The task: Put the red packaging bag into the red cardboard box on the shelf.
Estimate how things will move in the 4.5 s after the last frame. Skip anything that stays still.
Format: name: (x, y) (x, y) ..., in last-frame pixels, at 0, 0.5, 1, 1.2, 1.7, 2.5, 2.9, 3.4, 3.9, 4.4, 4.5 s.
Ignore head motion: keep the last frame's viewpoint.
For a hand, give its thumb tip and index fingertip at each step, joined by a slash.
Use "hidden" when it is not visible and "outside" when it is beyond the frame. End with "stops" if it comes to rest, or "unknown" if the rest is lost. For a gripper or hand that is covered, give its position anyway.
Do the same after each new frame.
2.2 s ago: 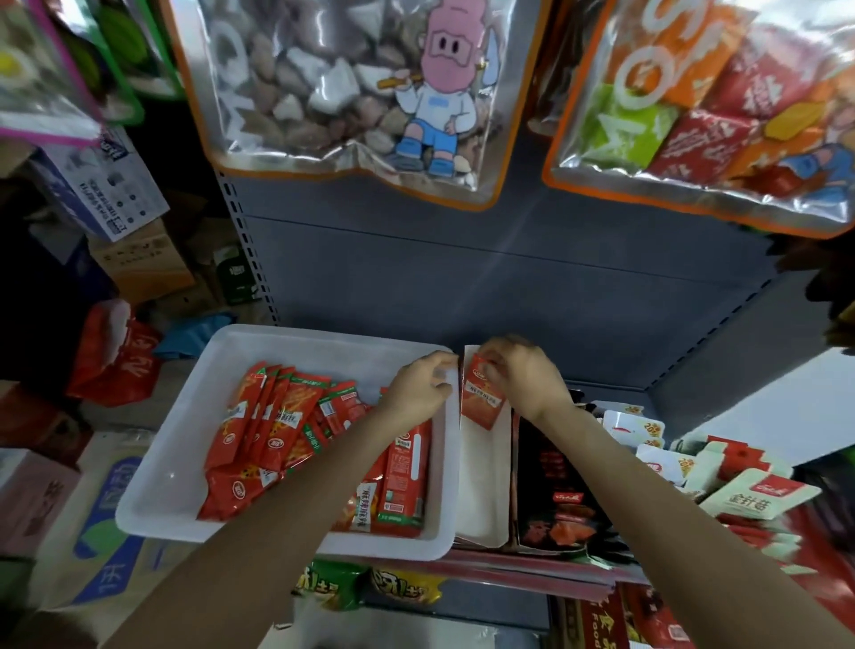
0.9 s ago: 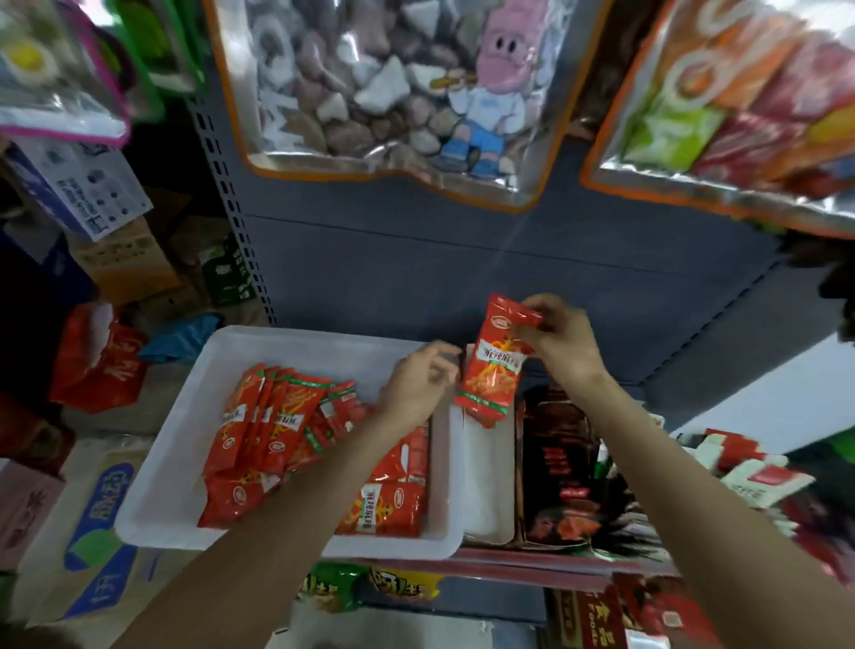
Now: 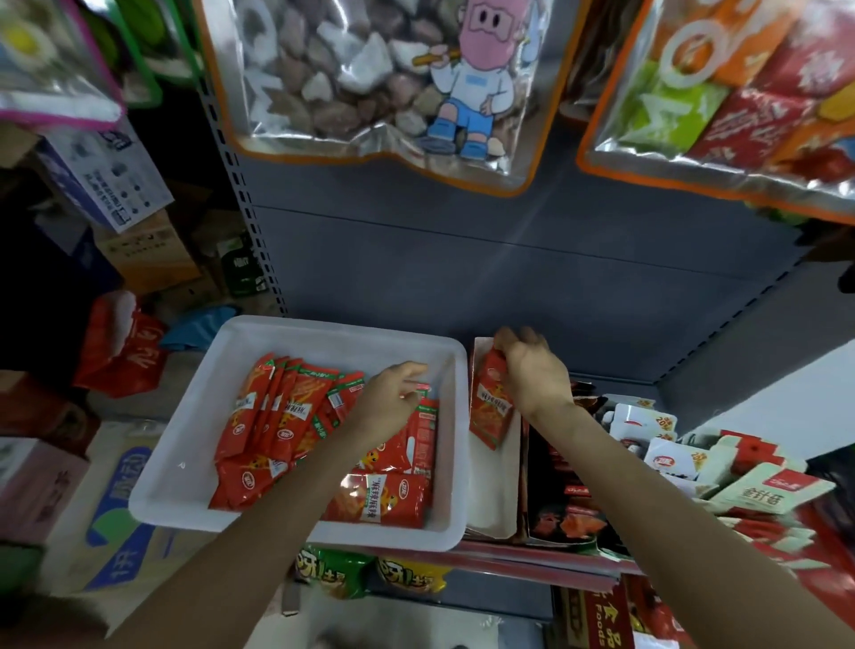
red snack packet: (492, 397) (464, 407) (464, 407) (464, 407) hidden hidden hidden hidden hidden hidden hidden
red snack packet: hidden (370, 443) (405, 368) (480, 347) (493, 394) (493, 413) (493, 413) (493, 413) (493, 413) hidden hidden
red snack packet: hidden hidden hidden hidden hidden (408, 420) (387, 407) (388, 364) (524, 353) (494, 399) (493, 397)
left hand: (416, 388)/(427, 358) (340, 445)/(349, 422) (386, 387)/(382, 380) (440, 374)/(433, 347) (455, 377)/(460, 348) (343, 477)/(334, 393) (353, 451)/(340, 380) (379, 349)/(356, 325) (443, 387)/(450, 356) (450, 394)/(451, 356) (447, 395)/(450, 356)
right hand: (512, 363)/(503, 337) (378, 435)/(384, 415) (418, 348)/(425, 336) (494, 316)/(498, 317) (505, 354)/(503, 342) (389, 437)/(401, 394) (409, 390)/(420, 359) (401, 383)/(411, 353) (541, 330)/(547, 326) (504, 368)/(507, 341) (500, 373)/(504, 338)

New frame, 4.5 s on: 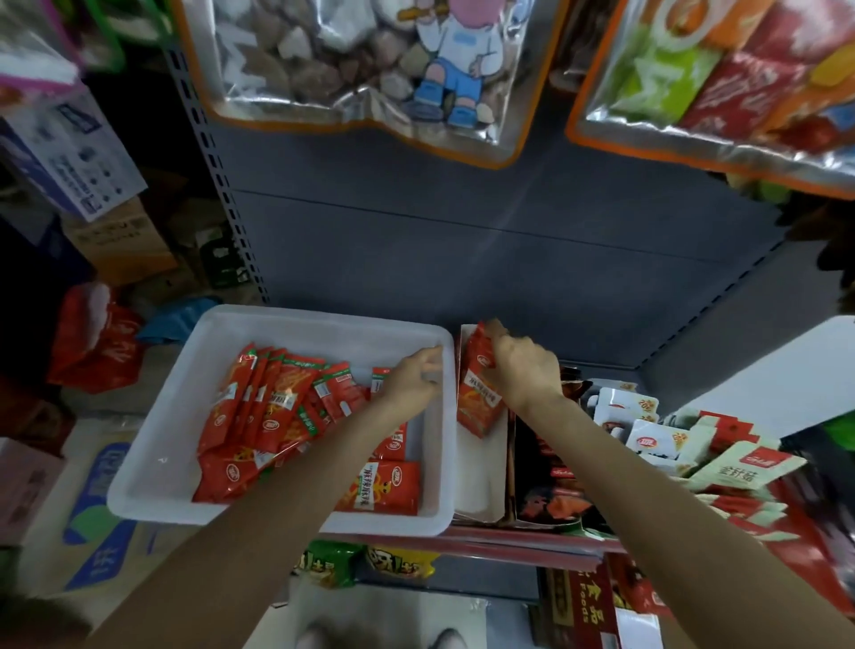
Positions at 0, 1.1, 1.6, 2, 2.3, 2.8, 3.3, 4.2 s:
red snack packet: (481, 383) (469, 404) (469, 404) (469, 404) hidden hidden hidden hidden
red snack packet: (387, 418) (369, 384) (364, 369) (476, 357) (496, 390) (482, 415) stops
red snack packet: hidden (330, 405) (330, 405) (330, 405) (330, 405) (330, 405) (331, 410) (334, 373)
left hand: (434, 382)/(437, 343) (324, 429)/(315, 367) (359, 366)/(351, 362) (439, 353)/(433, 332) (447, 380)/(445, 343) (426, 383)/(438, 353) (304, 430)/(301, 371) (329, 374)/(328, 368)
right hand: (488, 359)/(491, 324) (384, 375)/(388, 379) (399, 331)/(399, 340) (494, 320)/(494, 323) (515, 357)/(515, 350) (499, 369)/(493, 345) (348, 421)/(367, 393) (380, 349)/(374, 363)

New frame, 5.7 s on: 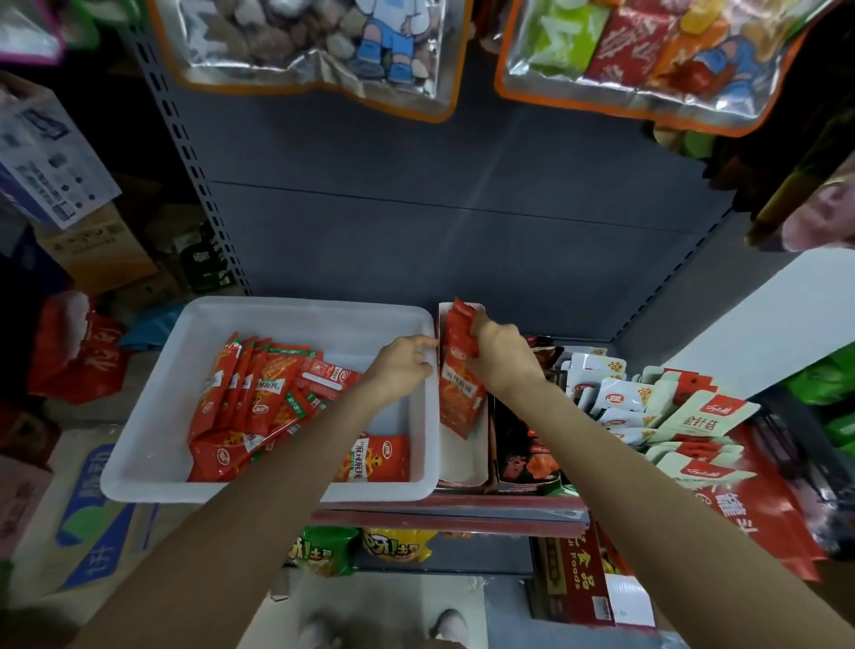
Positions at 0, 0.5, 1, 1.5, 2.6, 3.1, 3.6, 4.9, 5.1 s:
red snack packet: (461, 381) (444, 404) (444, 404) (444, 404) hidden hidden hidden hidden hidden
red snack packet: (367, 459) (367, 459) (359, 414) (470, 354) (472, 413) (472, 413) (472, 413) hidden hidden
red snack packet: hidden hidden hidden hidden hidden (228, 378) (287, 356) (462, 429) (454, 429)
left hand: (426, 363)/(436, 339) (360, 431)/(357, 418) (323, 422)/(323, 414) (430, 388)/(424, 368) (286, 392)/(278, 356) (220, 389)/(221, 381) (265, 352)/(275, 342) (432, 382)/(435, 352) (403, 381)/(407, 364)
right hand: (470, 346)/(473, 324) (393, 411)/(382, 390) (360, 396)/(360, 391) (473, 319)/(470, 318) (344, 379)/(340, 345) (276, 415)/(271, 382) (313, 353)/(294, 334) (475, 378)/(469, 365) (429, 375)/(425, 354)

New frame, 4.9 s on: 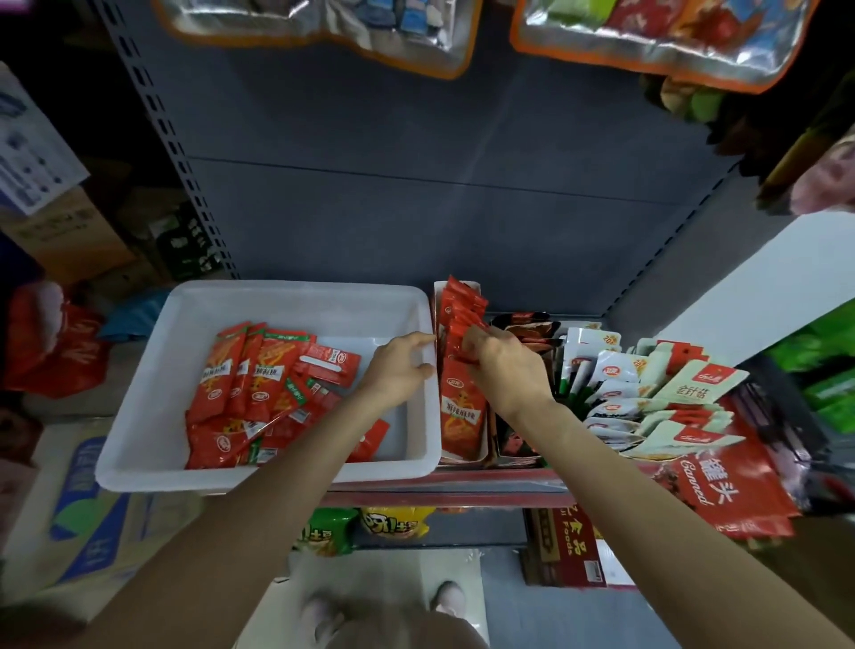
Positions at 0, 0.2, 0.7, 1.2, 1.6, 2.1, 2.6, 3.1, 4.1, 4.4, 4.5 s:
red snack packet: (218, 372) (218, 372) (215, 369) (245, 337) (410, 330) (468, 378) (463, 417) stops
red snack packet: hidden hidden hidden hidden (223, 374) (223, 374) (223, 374) (232, 372) (417, 297) (497, 272) (502, 270)
left hand: (430, 361)/(432, 331) (401, 360)/(404, 344) (236, 390)/(224, 377) (248, 342)/(255, 329) (380, 334)/(385, 319) (437, 368)/(441, 339) (398, 376)/(411, 363) (262, 406)/(241, 364) (371, 313)/(390, 314) (445, 339)/(458, 297) (444, 343)/(461, 297)
right hand: (474, 355)/(467, 342) (428, 353)/(423, 332) (277, 411)/(280, 361) (273, 384)/(257, 328) (434, 306)/(430, 289) (481, 349)/(477, 336) (440, 366)/(431, 344) (287, 417)/(287, 362) (428, 298)/(425, 286) (516, 275)/(512, 269) (522, 272)/(520, 268)

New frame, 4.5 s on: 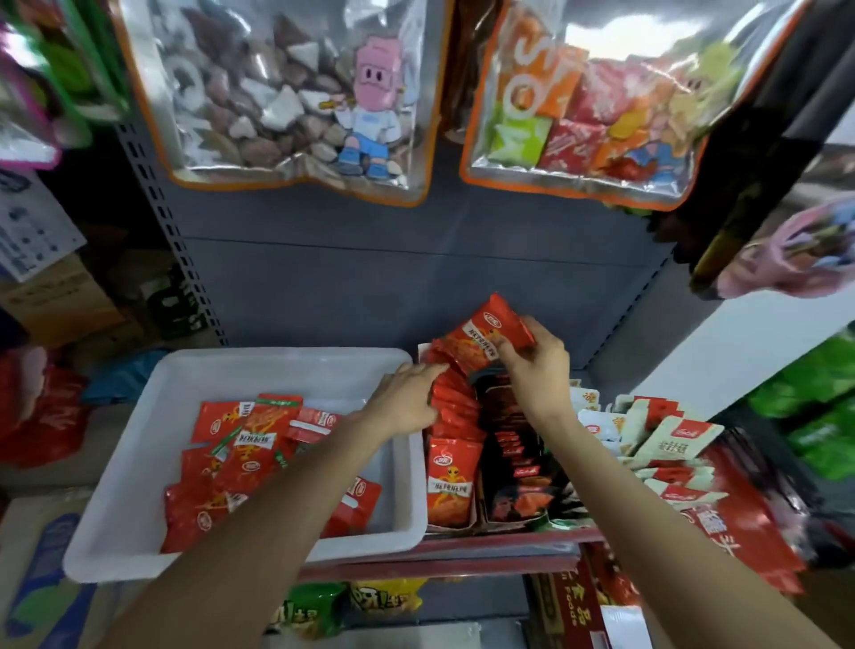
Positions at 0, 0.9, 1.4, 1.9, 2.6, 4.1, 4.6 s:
red snack packet: (481, 336) (449, 375) (446, 359) hidden hidden hidden hidden
red snack packet: (256, 440) (256, 440) (259, 440) (261, 439) (378, 373) (441, 362) (442, 352)
left hand: (430, 406)/(445, 359) (419, 412)/(444, 401) (311, 389)/(323, 383) (272, 484)/(265, 433) (345, 405)/(367, 370) (401, 398)/(419, 374) (265, 439)/(266, 414)
right hand: (500, 338)/(498, 334) (474, 370)/(461, 362) (381, 397)/(367, 381) (268, 480)/(268, 462) (386, 357)/(387, 348) (451, 363)/(439, 356) (308, 430)/(318, 395)

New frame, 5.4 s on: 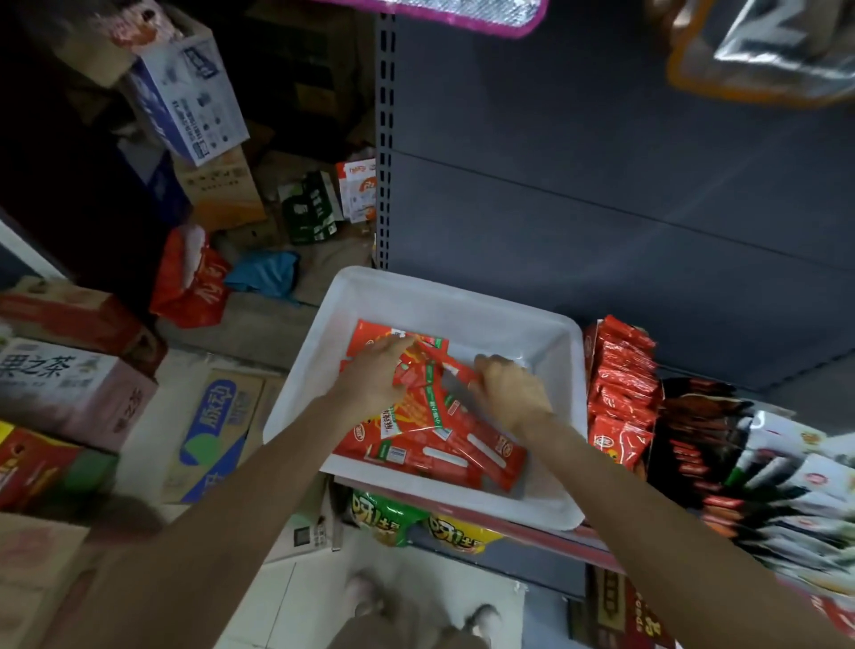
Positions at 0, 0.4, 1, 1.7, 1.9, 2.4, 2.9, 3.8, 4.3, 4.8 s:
red snack packet: (445, 361) (526, 334) (692, 322) (652, 333) (640, 333) (613, 340) (628, 331) hidden hidden hidden
red snack packet: (484, 448) (484, 448) (484, 448) (484, 448) (484, 448) (484, 448) (469, 433) (557, 356) (692, 319) (672, 313)
left hand: (407, 382)/(415, 328) (491, 337)/(483, 330) (573, 365)/(600, 343) (571, 380)/(607, 376) (579, 380)/(611, 374) (574, 355)/(584, 339) (426, 411)/(420, 369) (513, 335)/(493, 349) (627, 348)/(619, 313) (585, 360)/(615, 351)
right hand: (468, 371)/(477, 370) (575, 320)/(571, 318) (752, 307)/(740, 305) (689, 310)/(681, 300) (676, 308)/(664, 295) (637, 341)/(624, 327) (458, 441)/(459, 392) (641, 310)/(587, 335) (754, 305)/(766, 304) (730, 297)/(730, 299)

